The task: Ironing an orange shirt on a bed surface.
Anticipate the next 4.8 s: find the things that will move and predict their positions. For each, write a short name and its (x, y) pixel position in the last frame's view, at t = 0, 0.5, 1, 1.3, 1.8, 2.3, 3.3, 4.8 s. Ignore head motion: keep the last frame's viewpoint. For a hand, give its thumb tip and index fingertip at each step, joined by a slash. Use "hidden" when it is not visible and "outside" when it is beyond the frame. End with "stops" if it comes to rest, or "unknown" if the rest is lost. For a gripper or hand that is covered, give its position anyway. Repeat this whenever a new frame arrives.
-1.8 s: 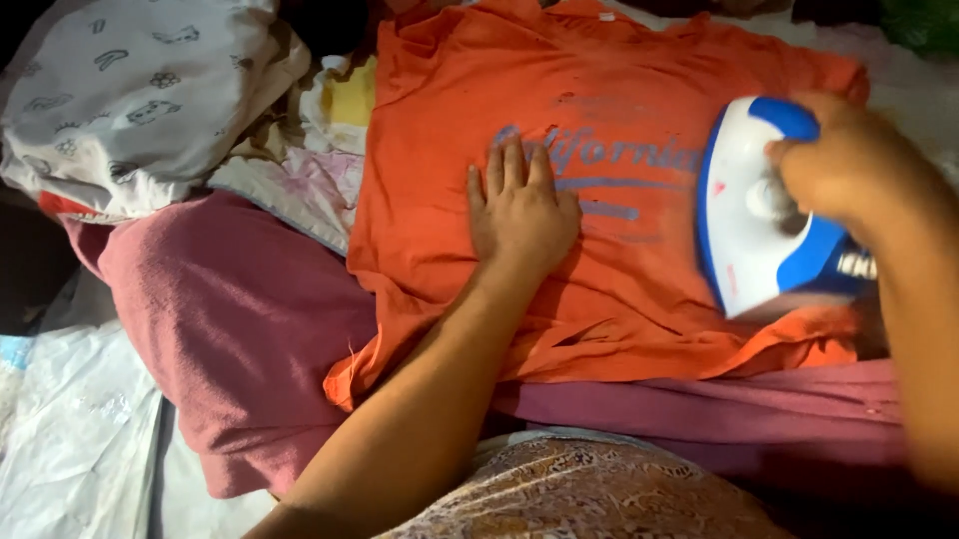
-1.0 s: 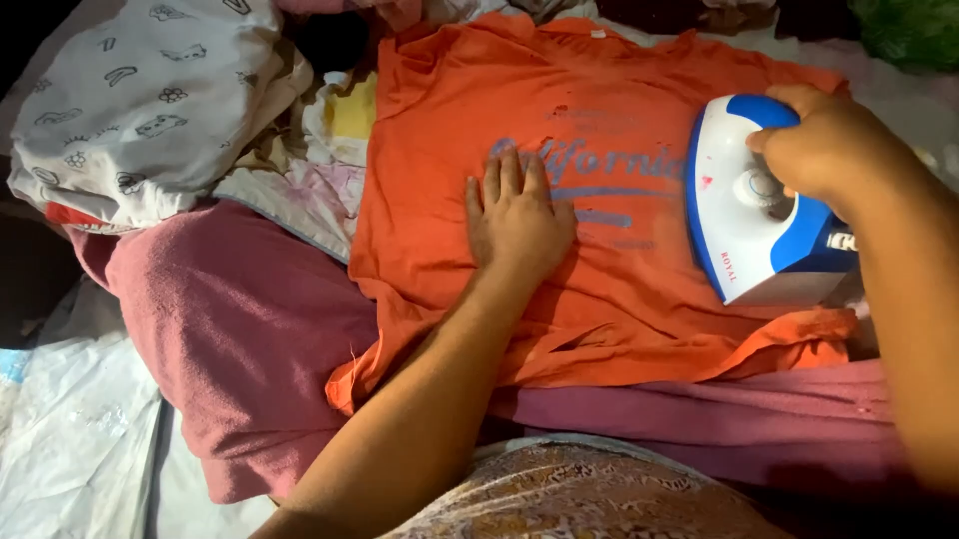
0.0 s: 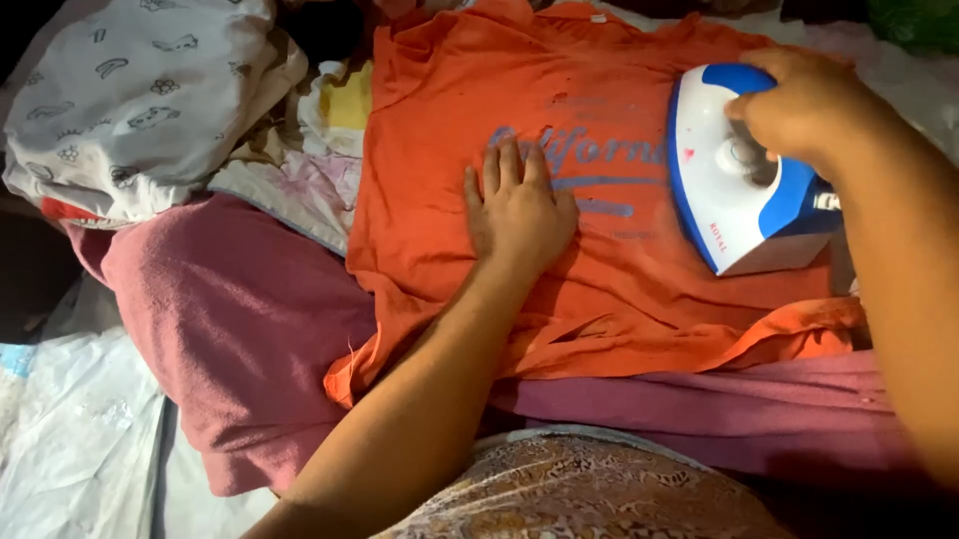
blue and white clothes iron: (740, 166) (730, 179) (719, 191) (714, 197) (701, 184) (701, 180) (700, 183) (691, 176)
right hand: (737, 117)/(754, 60) (720, 133)/(730, 75) (711, 141)/(722, 84) (703, 151)/(714, 92) (691, 152)/(686, 88) (687, 143)/(693, 76) (685, 153)/(684, 83) (672, 140)/(672, 91)

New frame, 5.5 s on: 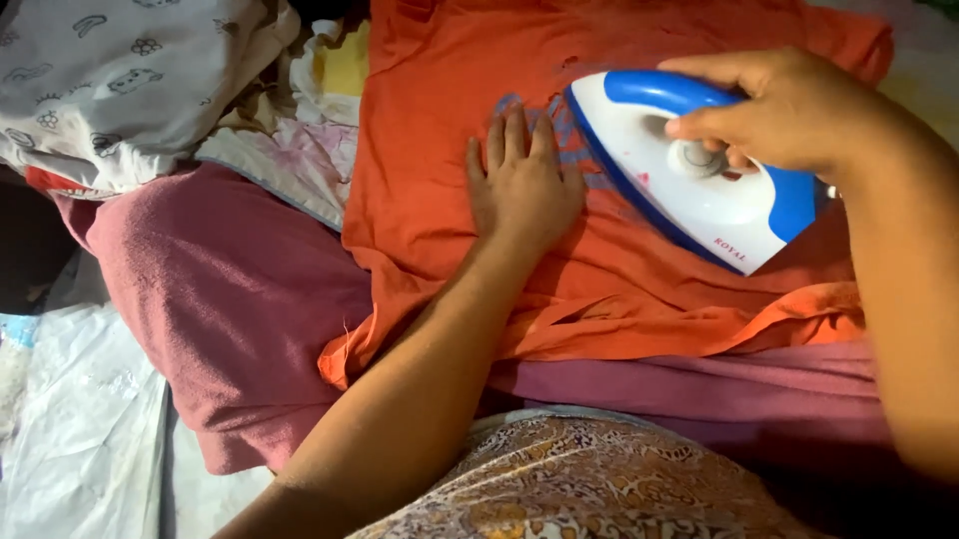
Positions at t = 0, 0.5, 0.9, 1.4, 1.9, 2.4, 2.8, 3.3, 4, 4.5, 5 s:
blue and white clothes iron: (692, 165) (696, 163) (707, 172) (683, 137) (684, 147) (697, 189) (684, 154) (682, 154) (679, 153) (715, 199) (716, 176)
right hand: (682, 132)/(670, 76) (677, 122)/(673, 72) (692, 126)/(683, 87) (666, 82)/(659, 51) (670, 89)/(668, 73) (679, 137)/(671, 111) (663, 106)/(654, 82) (668, 109)/(660, 115) (659, 104)/(653, 85) (712, 143)/(718, 106) (704, 136)/(702, 84)

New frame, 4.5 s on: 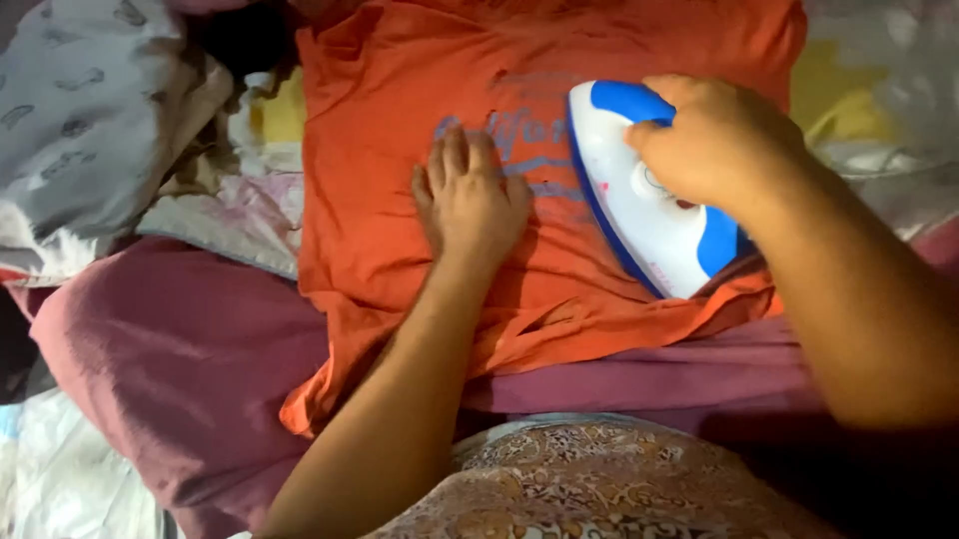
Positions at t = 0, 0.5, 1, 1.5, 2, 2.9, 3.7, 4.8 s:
blue and white clothes iron: (652, 189) (646, 168) (648, 160) (637, 159) (654, 145) (631, 182) (639, 163) (607, 145)
right hand: (637, 137)/(638, 102) (627, 133)/(618, 84) (624, 124)/(621, 80) (615, 118)/(611, 73) (636, 106)/(642, 71) (612, 161)/(593, 105) (615, 136)/(603, 86) (578, 114)/(568, 72)

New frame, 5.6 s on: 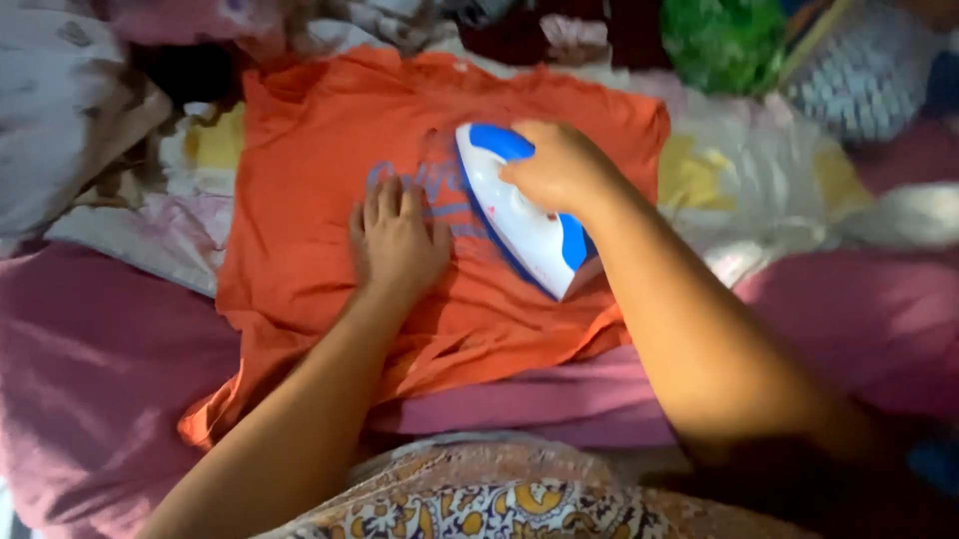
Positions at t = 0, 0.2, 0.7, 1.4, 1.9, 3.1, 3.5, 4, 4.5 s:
blue and white clothes iron: (524, 205) (529, 201) (571, 183) (554, 195) (549, 198) (545, 209) (548, 209) (546, 207) (600, 209)
right hand: (510, 171)/(507, 148) (509, 174)/(509, 153) (556, 140)/(570, 90) (540, 154)/(545, 105) (532, 160)/(533, 107) (526, 185)/(515, 135) (529, 184)/(515, 135) (528, 180)/(516, 128) (581, 157)/(597, 113)

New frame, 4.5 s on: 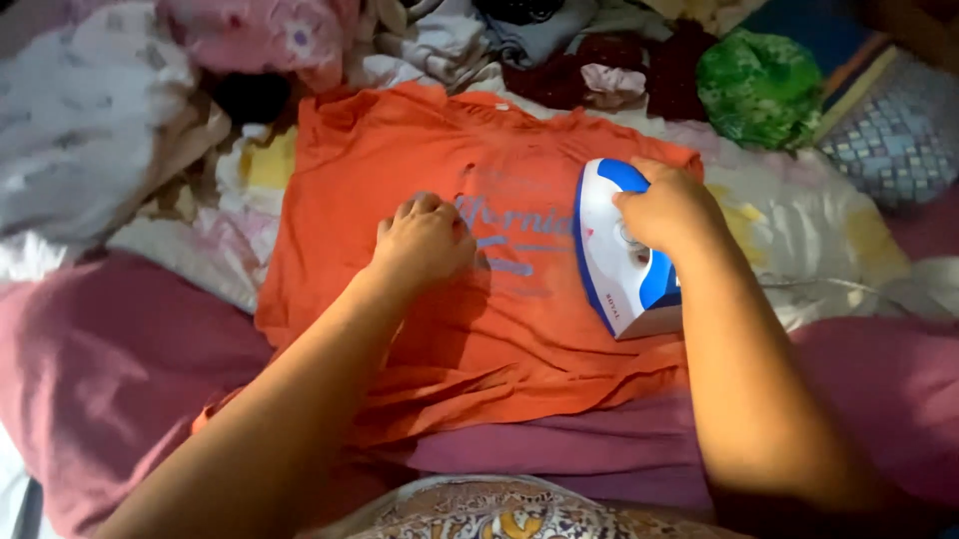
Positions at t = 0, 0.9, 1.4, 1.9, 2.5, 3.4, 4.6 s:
blue and white clothes iron: (629, 249) (621, 246) (618, 243) (614, 241) (614, 241) (618, 240) (575, 246)
left hand: (466, 245)/(446, 215) (465, 233)/(453, 196) stops
right hand: (616, 197)/(635, 157) (613, 207)/(623, 163) (609, 204)/(622, 157) (608, 206)/(618, 159) (610, 205)/(618, 159) (616, 202)/(620, 159) (579, 225)/(550, 177)

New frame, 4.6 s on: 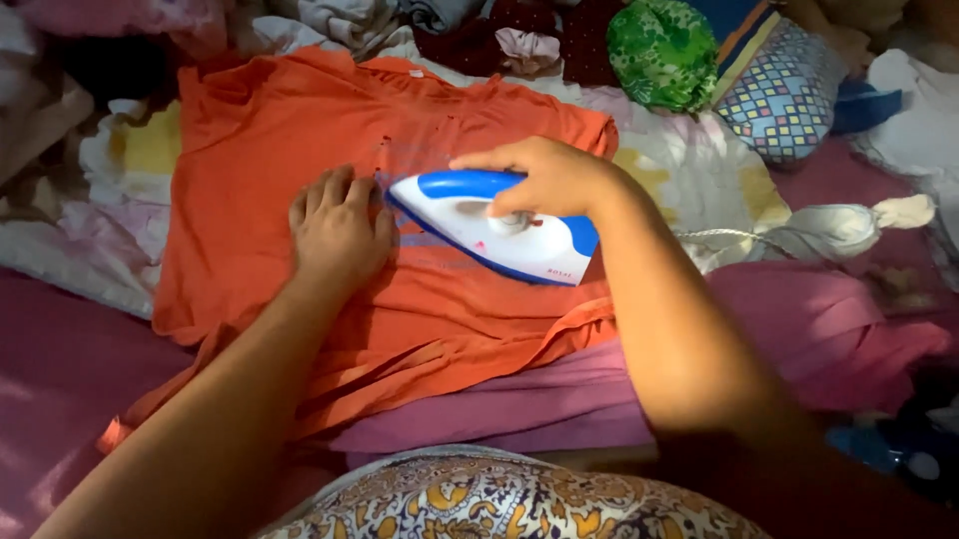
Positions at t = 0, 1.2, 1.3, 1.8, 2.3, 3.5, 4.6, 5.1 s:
blue and white clothes iron: (499, 225) (502, 207) (503, 207) (492, 212) (490, 222) (538, 199) (532, 199) (545, 205)
right hand: (500, 203)/(466, 154) (489, 175)/(489, 124) (491, 177)/(488, 127) (485, 184)/(473, 132) (476, 203)/(464, 150) (533, 157)/(547, 114) (521, 160)/(529, 115) (529, 170)/(536, 128)

